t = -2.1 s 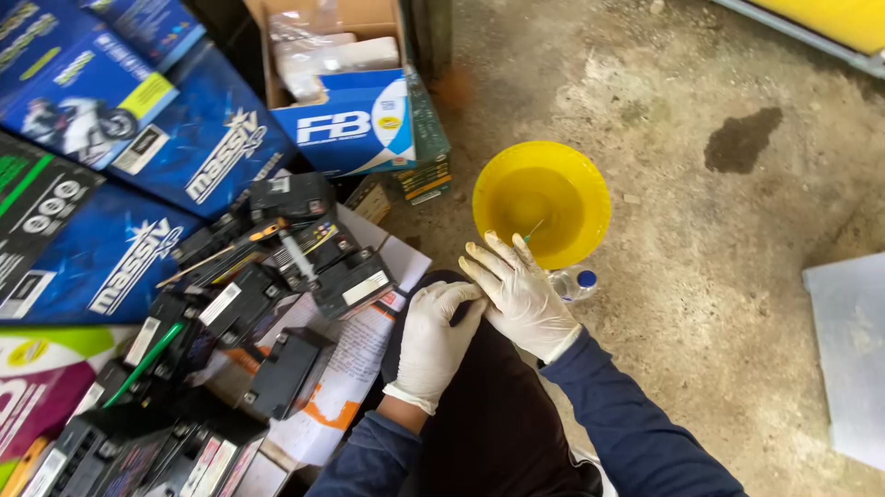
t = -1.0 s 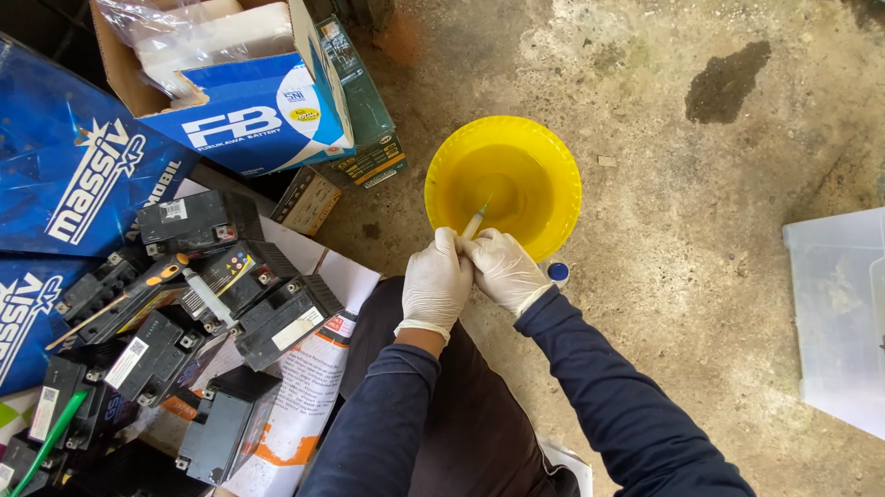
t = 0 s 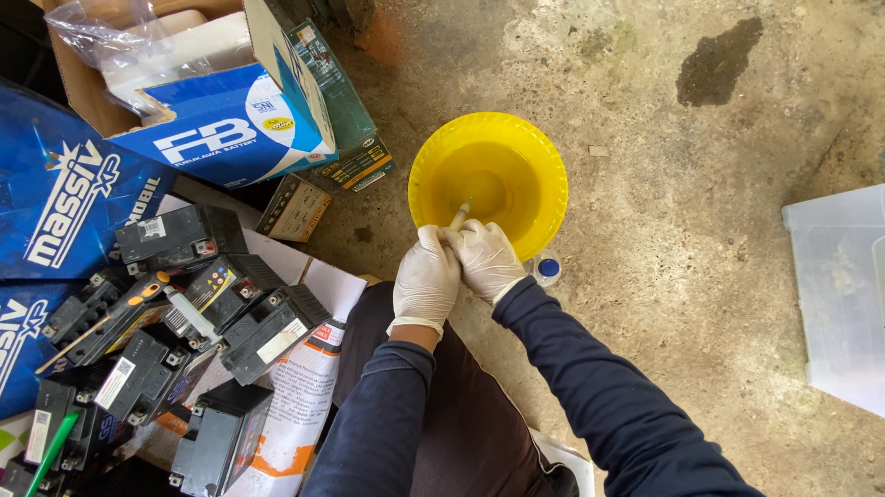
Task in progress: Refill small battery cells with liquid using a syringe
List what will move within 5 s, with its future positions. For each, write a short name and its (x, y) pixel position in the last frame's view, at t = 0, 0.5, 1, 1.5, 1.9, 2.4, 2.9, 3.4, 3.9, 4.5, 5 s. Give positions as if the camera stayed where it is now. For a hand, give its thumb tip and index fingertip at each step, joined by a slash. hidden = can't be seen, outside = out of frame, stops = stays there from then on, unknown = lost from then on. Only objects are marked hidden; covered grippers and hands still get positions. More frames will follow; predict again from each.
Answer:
left hand: (445, 246)/(439, 244) (453, 247)/(441, 265) (456, 241)/(446, 259) (454, 254)/(443, 272) (455, 260)/(443, 280) stops
right hand: (454, 255)/(448, 241) (456, 246)/(445, 231) (459, 241)/(450, 225) stops

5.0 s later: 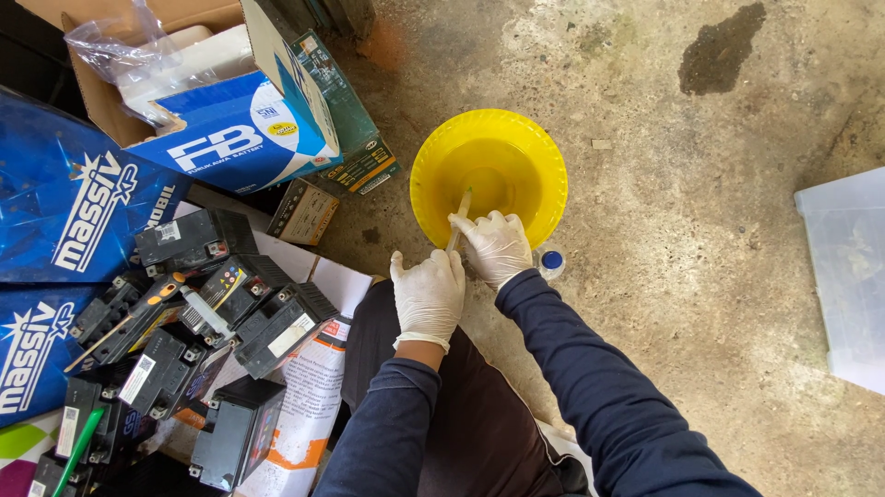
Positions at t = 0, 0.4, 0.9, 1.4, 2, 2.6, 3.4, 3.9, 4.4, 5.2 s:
clear syringe with green needle hub: (459, 224) (459, 224) (460, 224) (461, 225) (463, 224) (407, 262) outside outside outside outside
left hand: (455, 254)/(445, 275) (455, 254)/(445, 275) (456, 254)/(446, 276) (456, 254)/(445, 276) (456, 255)/(446, 274) (360, 316)/(362, 295) outside outside outside outside
right hand: (464, 236)/(453, 220) (465, 236)/(454, 219) (465, 235)/(455, 219) (467, 238)/(456, 221) (467, 234)/(459, 221) (405, 277)/(389, 259) outside outside outside outside

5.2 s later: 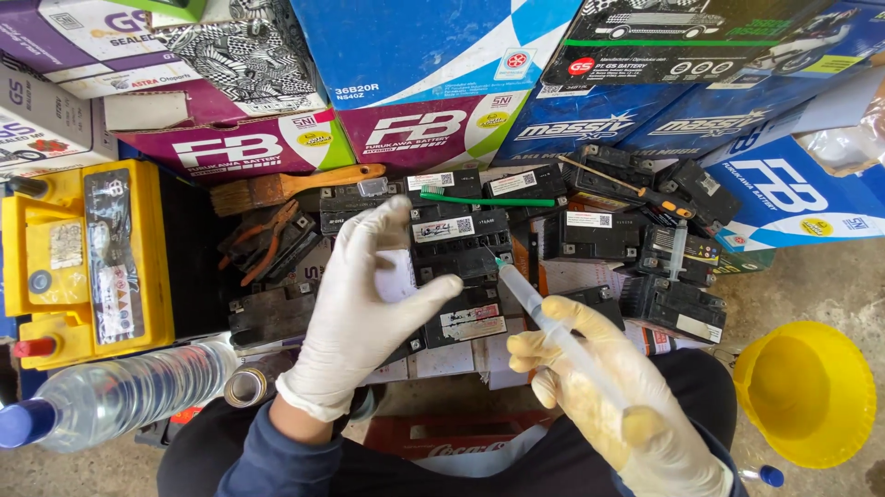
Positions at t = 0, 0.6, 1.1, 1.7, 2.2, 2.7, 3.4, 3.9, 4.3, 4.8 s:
clear syringe with green needle hub: (559, 331) (573, 297) (565, 271) (554, 271) (552, 269) (547, 275) (550, 262) stops
left hand: (449, 285)/(407, 218) (470, 288)/(437, 205) stops
right hand: (651, 421)/(543, 304) (708, 330)/(559, 273) (678, 270)/(548, 246) (641, 260)/(541, 249) (649, 247)/(535, 245) (624, 272)/(529, 260) (639, 239)/(541, 244) (630, 236)/(567, 244) (650, 230)/(539, 245) (611, 249)/(530, 241)

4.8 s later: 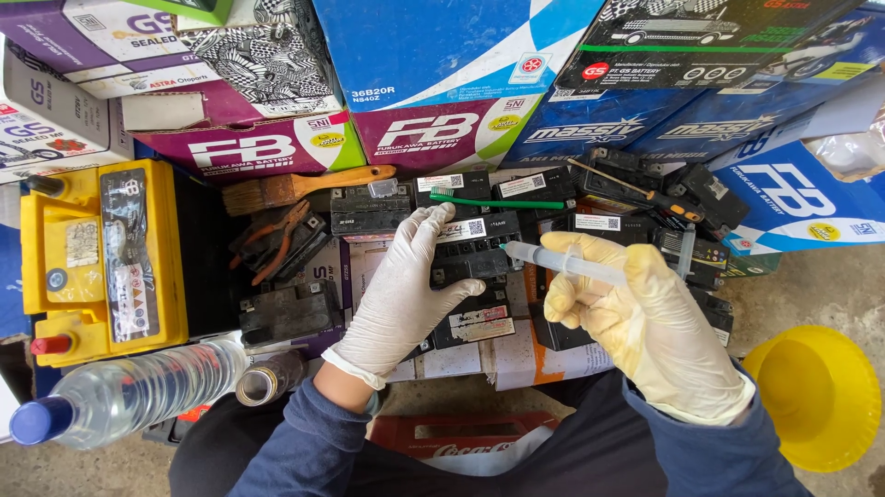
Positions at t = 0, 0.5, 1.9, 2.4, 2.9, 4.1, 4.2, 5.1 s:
right hand: (630, 252)/(545, 243) (647, 238)/(557, 244) (628, 228)/(587, 242) (619, 264)/(553, 261) (595, 275)/(533, 252) (614, 243)/(559, 240) (608, 244)/(555, 245) (591, 256)/(545, 249)

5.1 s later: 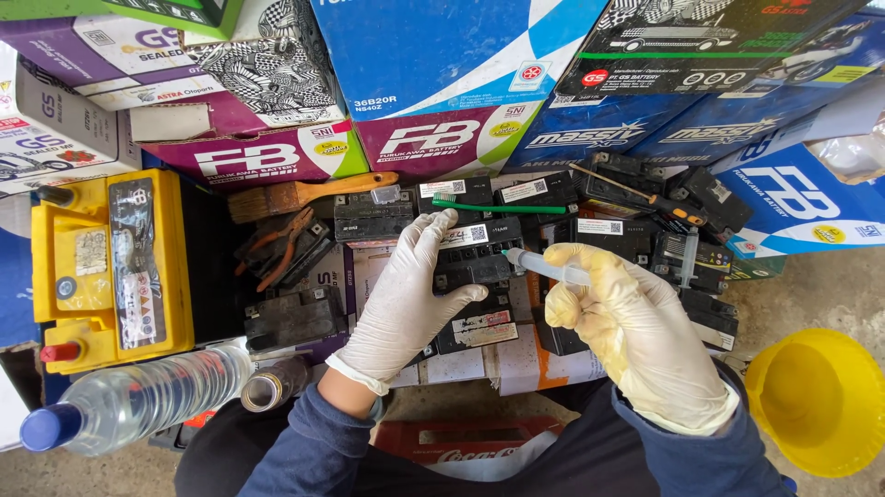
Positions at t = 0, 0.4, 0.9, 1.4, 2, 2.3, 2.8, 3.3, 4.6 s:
clear syringe with green needle hub: (556, 269) (558, 269) (557, 275) (542, 280) (559, 259) (561, 257) (562, 257) (558, 260) (758, 367)
left hand: (483, 295)/(455, 214) (483, 295)/(455, 215) (483, 295)/(455, 215) (484, 294)/(456, 215) (484, 294)/(456, 215) (483, 294)/(456, 215) (483, 293)/(455, 215) (484, 295)/(455, 215) (675, 405)/(681, 390)
right hand: (591, 262)/(546, 255) (601, 260)/(553, 253) (604, 274)/(546, 264) (576, 289)/(539, 288) (618, 241)/(565, 244) (617, 233)/(571, 238) (615, 233)/(564, 241) (598, 243)/(557, 248) (717, 406)/(720, 370)

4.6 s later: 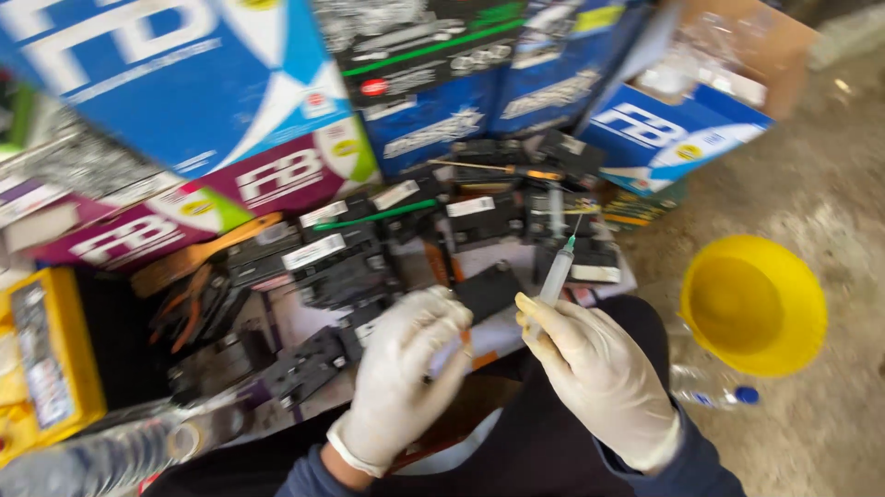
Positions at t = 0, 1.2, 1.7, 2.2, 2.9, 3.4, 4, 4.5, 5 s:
clear syringe with green needle hub: (552, 287) (725, 317) (724, 315) (720, 315) (722, 308) (713, 311) (715, 310) (724, 312) (722, 313)
left hand: (466, 338)/(458, 323) (713, 328)/(711, 315) (708, 322)/(720, 304) (710, 324)/(720, 311) (708, 317)/(697, 305) (704, 320)/(684, 323) (716, 320)/(695, 325) (721, 331)/(698, 336) (722, 333)/(698, 340)
right hand: (532, 331)/(520, 299) (709, 337)/(710, 327) (708, 332)/(705, 325) (708, 333)/(708, 331) (708, 323)/(710, 306) (702, 323)/(700, 307) (702, 322)/(704, 305) stops

